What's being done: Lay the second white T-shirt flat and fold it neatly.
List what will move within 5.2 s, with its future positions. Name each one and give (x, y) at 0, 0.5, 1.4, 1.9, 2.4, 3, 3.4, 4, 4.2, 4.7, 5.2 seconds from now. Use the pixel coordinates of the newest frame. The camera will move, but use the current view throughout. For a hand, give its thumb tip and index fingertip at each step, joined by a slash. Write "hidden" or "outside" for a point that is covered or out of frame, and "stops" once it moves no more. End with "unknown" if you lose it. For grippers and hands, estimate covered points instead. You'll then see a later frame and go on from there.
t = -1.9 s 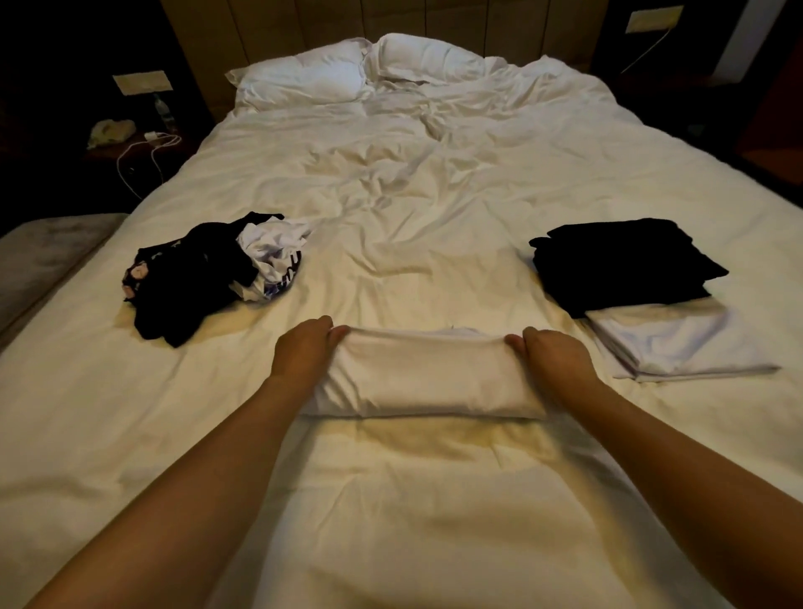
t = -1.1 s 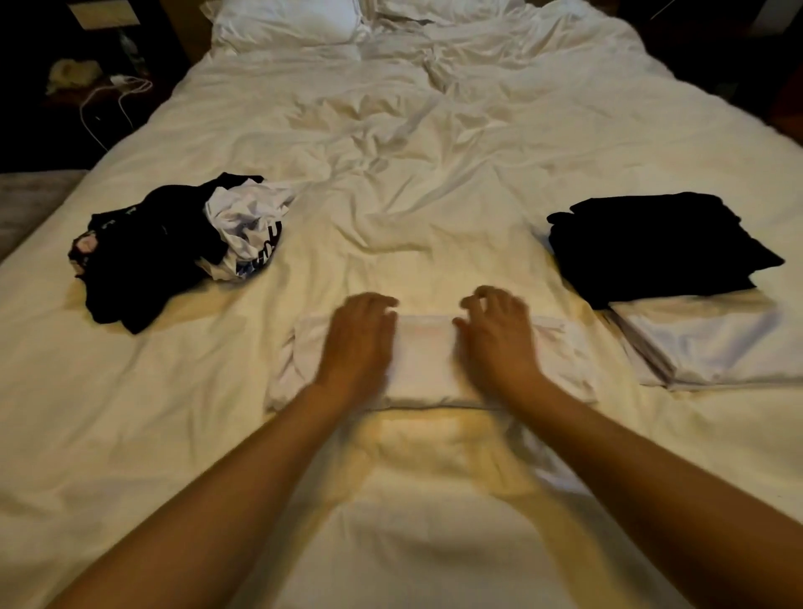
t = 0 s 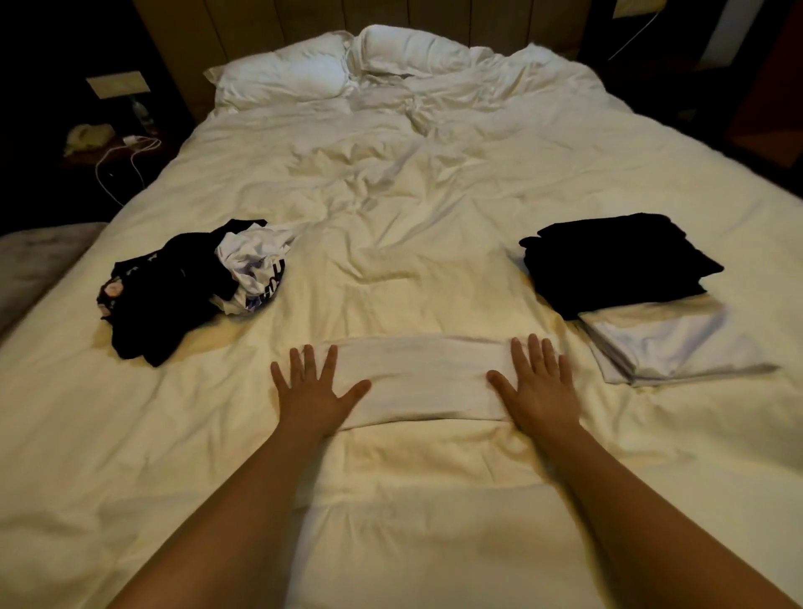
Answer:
folded white T-shirt: (427, 379) (427, 379) (449, 378) (454, 383) (412, 374) (413, 386) (418, 387) (460, 370) (526, 355) (681, 331) (671, 335)
left hand: (366, 381)/(330, 345) (483, 413)/(485, 396) (570, 347)/(559, 358) (484, 296)/(487, 317) (376, 369)/(365, 364) (410, 374)/(393, 345) (388, 378)/(341, 379) (432, 369)/(411, 362) (496, 353)/(476, 348) (660, 328)/(618, 315) (680, 324)/(668, 290)
right hand: (497, 371)/(520, 338) (538, 377)/(550, 380) (565, 381)/(581, 381) (494, 365)/(503, 339) (377, 412)/(398, 407) (424, 379)/(435, 347) (461, 373)/(486, 356) (513, 358)/(517, 355) (590, 339)/(588, 330) (761, 314)/(757, 306) (725, 302)/(736, 281)

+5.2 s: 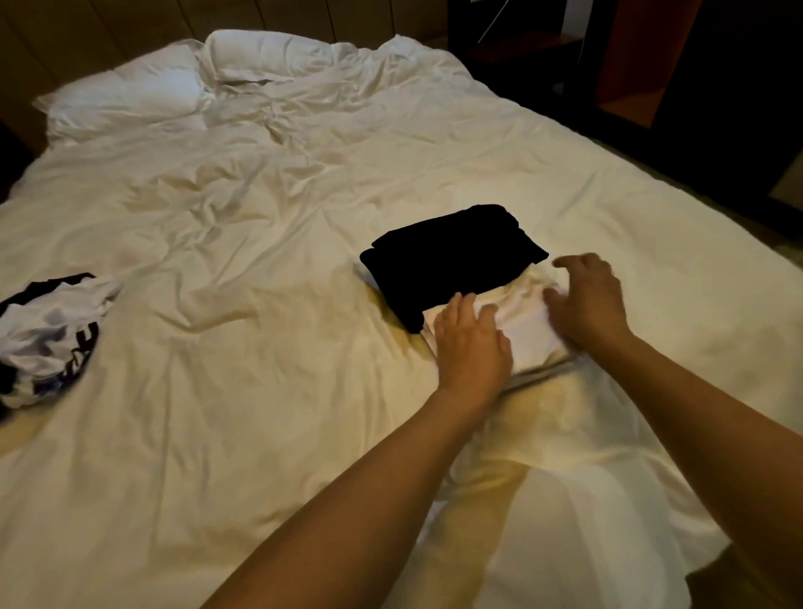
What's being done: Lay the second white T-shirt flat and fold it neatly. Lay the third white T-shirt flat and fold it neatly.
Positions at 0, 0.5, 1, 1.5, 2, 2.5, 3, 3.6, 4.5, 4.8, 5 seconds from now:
folded white T-shirt: (517, 329) (499, 337) stops
white T-shirt with blue and black lettering: (50, 337) (50, 337) (50, 337) (50, 337) (50, 337) (50, 337) (51, 340) (133, 408) (56, 539) (79, 597) (112, 570)
left hand: (499, 327)/(486, 292) (499, 348)/(475, 312) (376, 359)/(360, 319) (114, 432)/(98, 392) outside (16, 424)/(16, 419) (38, 403)/(44, 416) (137, 465)/(135, 479) (50, 590)/(73, 534) outside outside
right hand: (548, 291)/(556, 267) (503, 327)/(509, 292) (377, 345)/(389, 303) (150, 424)/(181, 370) (25, 464)/(58, 410) (66, 385)/(73, 344) (66, 378)/(77, 384) (226, 412)/(205, 423) (107, 547)/(80, 537) (74, 537)/outside (78, 463)/(164, 501)

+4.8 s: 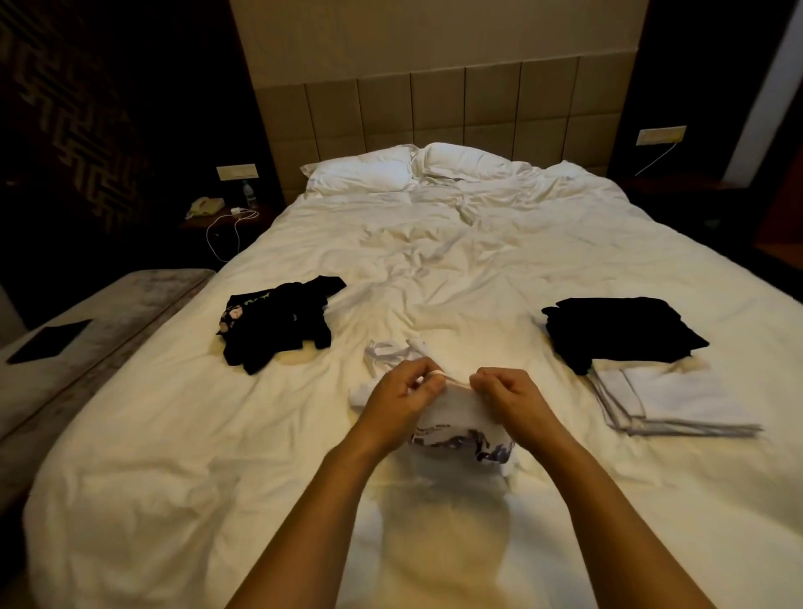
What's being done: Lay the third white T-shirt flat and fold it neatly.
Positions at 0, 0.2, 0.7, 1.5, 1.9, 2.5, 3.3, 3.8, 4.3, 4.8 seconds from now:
white T-shirt with blue and black lettering: (439, 412) (446, 410) (449, 376) (446, 390) (448, 386) (452, 269) (460, 261) (457, 290) (457, 376) (444, 410)
left hand: (441, 374)/(444, 385) (427, 343)/(424, 356) (395, 289)/(349, 292) (364, 324)/(363, 313) (370, 304)/(363, 314) (363, 177)/(353, 182) (352, 152)/(351, 164) (341, 187)/(342, 194) (326, 243)/(327, 248) (344, 314)/(333, 317)
right hand: (471, 373)/(476, 404) (474, 343)/(498, 377) (492, 289)/(541, 298) (513, 317)/(529, 309) (531, 308)/(541, 313) (540, 152)/(553, 148) (559, 132)/(568, 141) (545, 160)/(545, 183) (542, 217)/(548, 236) (518, 308)/(530, 321)

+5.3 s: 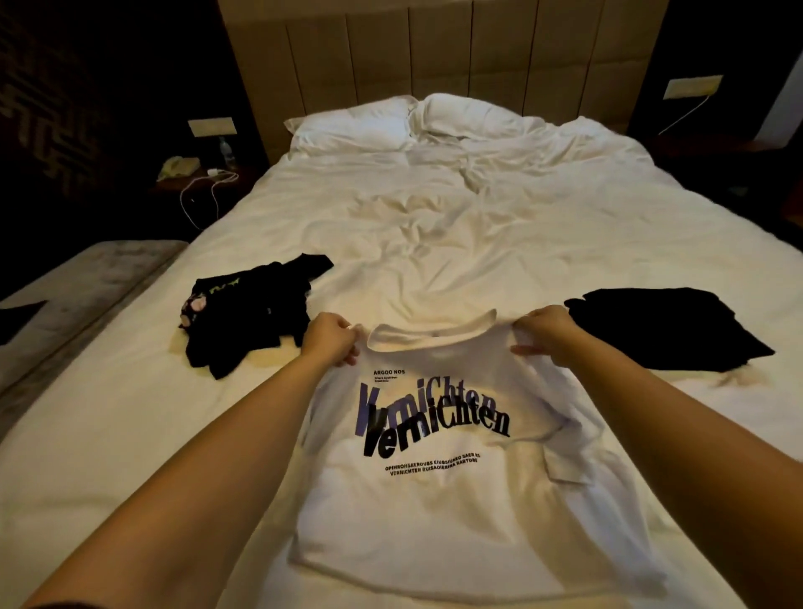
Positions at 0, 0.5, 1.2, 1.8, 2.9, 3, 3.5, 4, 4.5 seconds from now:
white T-shirt with blue and black lettering: (445, 450) (440, 446) (441, 432) (441, 432) (442, 403) (442, 390) stops
left hand: (356, 327)/(352, 342) (365, 327)/(360, 344) (390, 387)/(391, 384) (408, 516)/(405, 504) (368, 384)/(369, 384) (367, 380)/(368, 362) (406, 430)/(401, 429) (375, 423)/(377, 427) (362, 356)/(366, 362)
right hand: (516, 334)/(519, 334) (507, 324)/(507, 337) (480, 391)/(478, 375) (499, 540)/(511, 532) (526, 389)/(520, 381) (512, 393)/(513, 360) (500, 419)/(495, 417) (512, 401)/(507, 403) (519, 368)/(515, 372)

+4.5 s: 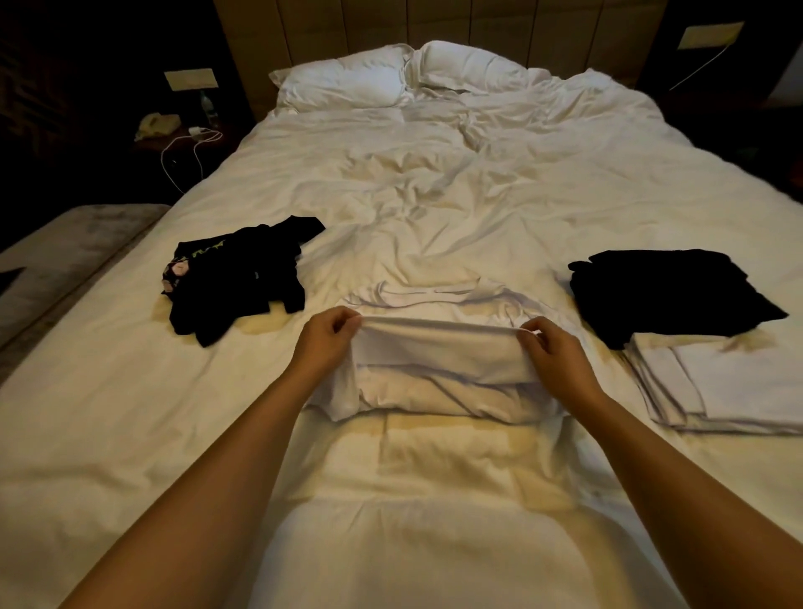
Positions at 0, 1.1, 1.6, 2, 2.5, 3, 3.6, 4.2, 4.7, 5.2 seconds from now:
white T-shirt with blue and black lettering: (442, 354) (441, 364) (447, 428) (440, 459) (443, 444) (444, 460) (459, 440) (470, 438) (471, 421) (478, 399)
left hand: (356, 319)/(360, 325) (362, 403)/(345, 421) (335, 478)/(314, 505) (362, 563)/(346, 583) (411, 542)/(405, 488) (378, 561)/(377, 570) (482, 467)/(484, 471) (576, 399)/(563, 345) (525, 325)/(523, 315) (526, 298)/(524, 300)
right hand: (522, 330)/(518, 335) (527, 420)/(531, 430) (565, 506)/(573, 513) (541, 549)/(567, 596) (498, 597)/(494, 525) (534, 608)/outside (549, 443)/(555, 441) (589, 384)/(588, 387) (683, 354)/(646, 371) (673, 343)/(654, 355)

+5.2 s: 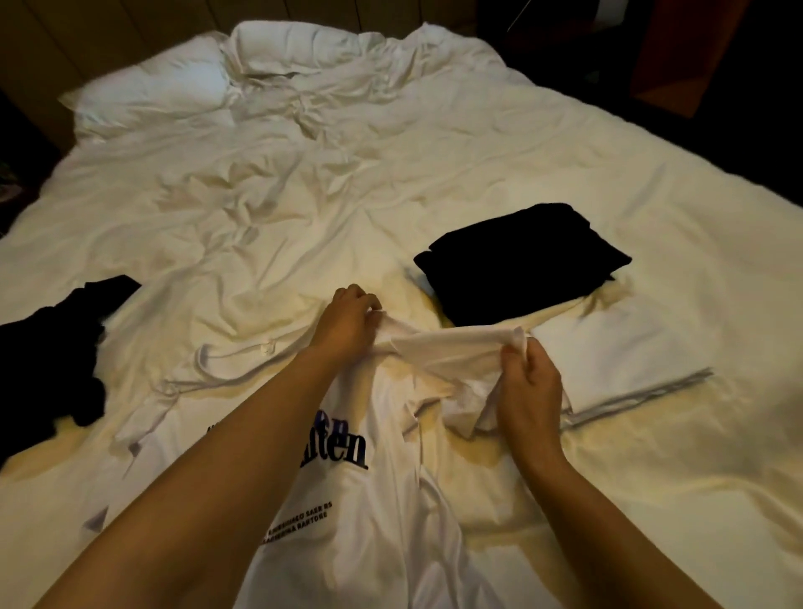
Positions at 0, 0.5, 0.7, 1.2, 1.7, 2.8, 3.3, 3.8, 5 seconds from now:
white T-shirt with blue and black lettering: (329, 471) (333, 460) (329, 463) (332, 466) (339, 469) (312, 489) (316, 490) (316, 490) (290, 494)
left hand: (375, 312)/(376, 313) (383, 291)/(380, 306) (377, 285)/(374, 303) (457, 339)/(463, 329) (508, 288)/(502, 298) (299, 341)/(337, 365) (342, 374)/(336, 352) (320, 412)/(307, 381) (28, 547)/(15, 550)
right hand: (514, 340)/(499, 359) (536, 339)/(515, 341) (527, 347)/(504, 347) (491, 365)/(492, 373) (480, 334)/(496, 348) (320, 408)/(344, 392) (354, 399)/(371, 354) (341, 403)/(346, 361) (103, 502)/(119, 502)

